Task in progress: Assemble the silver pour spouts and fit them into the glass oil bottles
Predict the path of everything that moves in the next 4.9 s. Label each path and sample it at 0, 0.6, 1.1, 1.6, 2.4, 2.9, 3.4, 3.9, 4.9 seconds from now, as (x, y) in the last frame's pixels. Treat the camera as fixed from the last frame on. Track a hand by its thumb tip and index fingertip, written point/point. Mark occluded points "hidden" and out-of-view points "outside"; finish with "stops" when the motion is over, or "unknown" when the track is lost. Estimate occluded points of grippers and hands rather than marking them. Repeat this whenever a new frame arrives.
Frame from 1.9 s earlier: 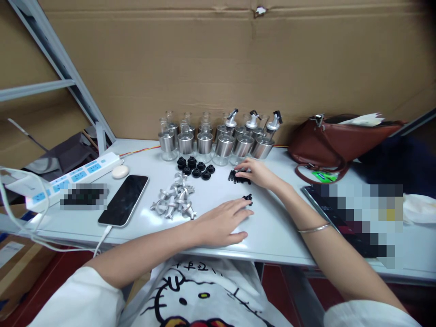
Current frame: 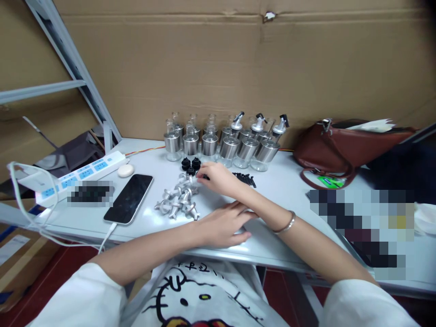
silver pour spout: (196, 183) (230, 172) (236, 181) (234, 197) (237, 202) (236, 206) (233, 197) (232, 196) (230, 192)
small black spout tip: hidden hidden hidden hidden (250, 182) (241, 179) (239, 183) stops
left hand: (251, 234)/(258, 219) (221, 185)/(224, 166) (237, 194)/(244, 177) (248, 210)/(241, 192) (247, 215)/(244, 200) (242, 218)/(244, 207) (237, 210)/(229, 197) (236, 209)/(227, 199) (236, 198)/(224, 194)
right hand: (199, 179)/(198, 181) (234, 182)/(231, 188) (235, 190)/(233, 196) (250, 192)/(250, 194) (251, 189)/(251, 188) (242, 185)/(246, 179) (245, 188)/(244, 184) (243, 185)/(243, 187) (240, 182)/(226, 183)

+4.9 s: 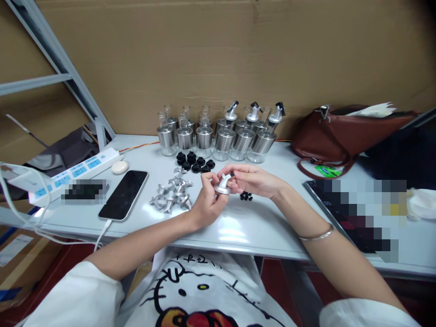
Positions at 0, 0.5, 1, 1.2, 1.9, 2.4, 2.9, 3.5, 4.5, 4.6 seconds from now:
silver pour spout: (223, 185) (226, 186) (239, 160) (241, 158) (239, 156) (230, 165) (230, 166) (230, 174) stops
black ribbed stopper: (181, 158) (181, 158) (181, 158) (181, 158) (181, 159) (214, 164) (221, 166) (223, 174) stops
left hand: (230, 190)/(217, 187) (228, 194)/(217, 185) (199, 147)/(196, 146) (183, 153)/(181, 152) (186, 148)/(185, 148) (214, 160)/(210, 159) (216, 169)/(217, 161) (218, 181)/(216, 171) (219, 181)/(226, 169) (220, 181)/(226, 169)
right hand: (233, 174)/(219, 176) (236, 177)/(226, 178) (241, 153)/(245, 156) (243, 151)/(248, 154) (240, 150)/(240, 153) (232, 162)/(233, 163) (231, 163)/(236, 165) (231, 172)/(234, 172) stops

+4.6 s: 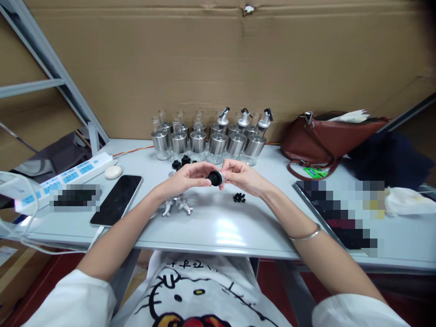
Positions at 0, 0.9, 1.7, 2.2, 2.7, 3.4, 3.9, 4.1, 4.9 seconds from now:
silver pour spout: (221, 177) (214, 169) (214, 172) (211, 177) (211, 178) (211, 180) (211, 178) (212, 172) (211, 172)
black ribbed stopper: (215, 178) (210, 169) (212, 172) (210, 178) (210, 180) (211, 182) (210, 180) (212, 174) (211, 175)
left hand: (212, 184)/(218, 172) (212, 172)/(212, 165) (211, 176)/(216, 166) (208, 183)/(214, 166) (209, 185)/(214, 168) (209, 188)/(208, 172) (208, 186)/(203, 171) (208, 181)/(205, 165) (209, 182)/(206, 164)
right hand: (222, 174)/(225, 176) (215, 168)/(214, 168) (213, 176)/(217, 169) (211, 185)/(209, 174) (213, 187)/(212, 176) (216, 190)/(212, 179) (213, 186)/(213, 177) (211, 180)/(214, 172) (215, 184)/(213, 173)

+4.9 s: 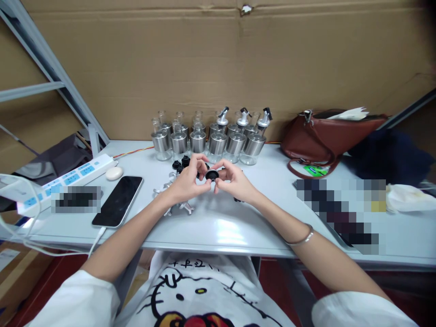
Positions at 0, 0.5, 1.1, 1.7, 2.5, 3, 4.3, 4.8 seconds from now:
silver pour spout: (212, 172) (210, 171) (211, 164) (210, 172) (220, 175) stops
black ribbed stopper: (212, 175) (210, 176) (211, 173) (208, 179) (217, 184) (213, 181) stops
black spout lever cap: hidden hidden hidden (241, 170) (229, 172) (222, 173) (222, 165) (223, 165)
left hand: (209, 182)/(206, 164) (206, 182)/(199, 168) (213, 179)/(210, 169) (206, 182)/(210, 176) (216, 189)/(219, 182) (213, 186)/(222, 180) (206, 184)/(220, 179) (205, 184)/(221, 180)
right hand: (216, 184)/(213, 172) (212, 184)/(212, 173) (214, 176)/(222, 171) (244, 166)/(241, 169) (230, 172)/(232, 169) (220, 172)/(228, 169) (223, 163)/(221, 162) (224, 165)/(223, 164)

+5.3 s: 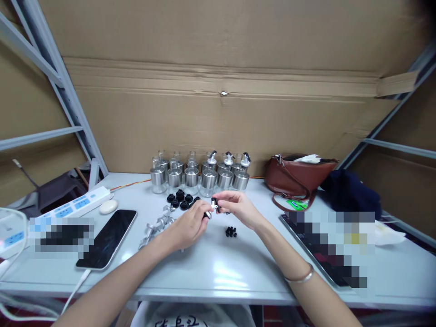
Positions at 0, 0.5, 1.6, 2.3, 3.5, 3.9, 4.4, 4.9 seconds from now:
left hand: (204, 218)/(214, 212) (206, 218)/(213, 213) (207, 220)/(213, 215) (209, 221)/(213, 218) (209, 222)/(214, 217) (207, 222)/(212, 215) (210, 225)/(216, 221) (208, 223)/(212, 218)
right hand: (217, 204)/(213, 198) (219, 217)/(213, 199) stops

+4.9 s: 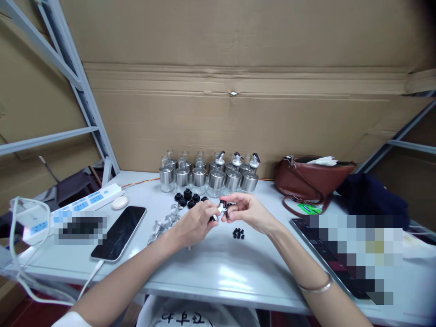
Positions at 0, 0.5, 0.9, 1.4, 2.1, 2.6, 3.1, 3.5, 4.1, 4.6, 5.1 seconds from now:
silver pour spout: (220, 213) (221, 213) (220, 210) (217, 204) (220, 147) (249, 133) (248, 149) (238, 156) (235, 148) (228, 140) (220, 136)
black ribbed stopper: (213, 218) (215, 219) (212, 215) (210, 210) (214, 151) (240, 135) (241, 154) (234, 163) (231, 157) (224, 148) (218, 146)
black spout lever cap: (225, 208) (225, 208) (223, 205) (223, 198) (228, 138) (266, 126) (263, 138) (249, 144) (243, 133) (236, 126) (222, 119)
glass oil bottle with steel sleeve: (199, 178) (199, 178) (199, 178) (199, 178) (199, 178) (197, 172) (218, 194) (219, 201) (220, 201) (218, 198) (212, 197)
left hand: (216, 222)/(221, 217) (217, 222)/(220, 219) (216, 220)/(220, 214) (216, 215)/(217, 206) (203, 167)/(196, 153) (199, 157)/(196, 146) (227, 166)/(220, 152) (230, 178)/(229, 161) (233, 166)/(219, 150) (223, 158)/(223, 135) (217, 153)/(214, 136)
right hand: (228, 219)/(220, 201) (227, 219)/(221, 203) (223, 217)/(220, 201) (217, 208)/(223, 196) (225, 144)/(225, 137) (259, 130)/(266, 121) (258, 142)/(263, 136) (245, 149)/(249, 145) (241, 138)/(240, 128) (234, 142)/(225, 138) (212, 163)/(217, 132)

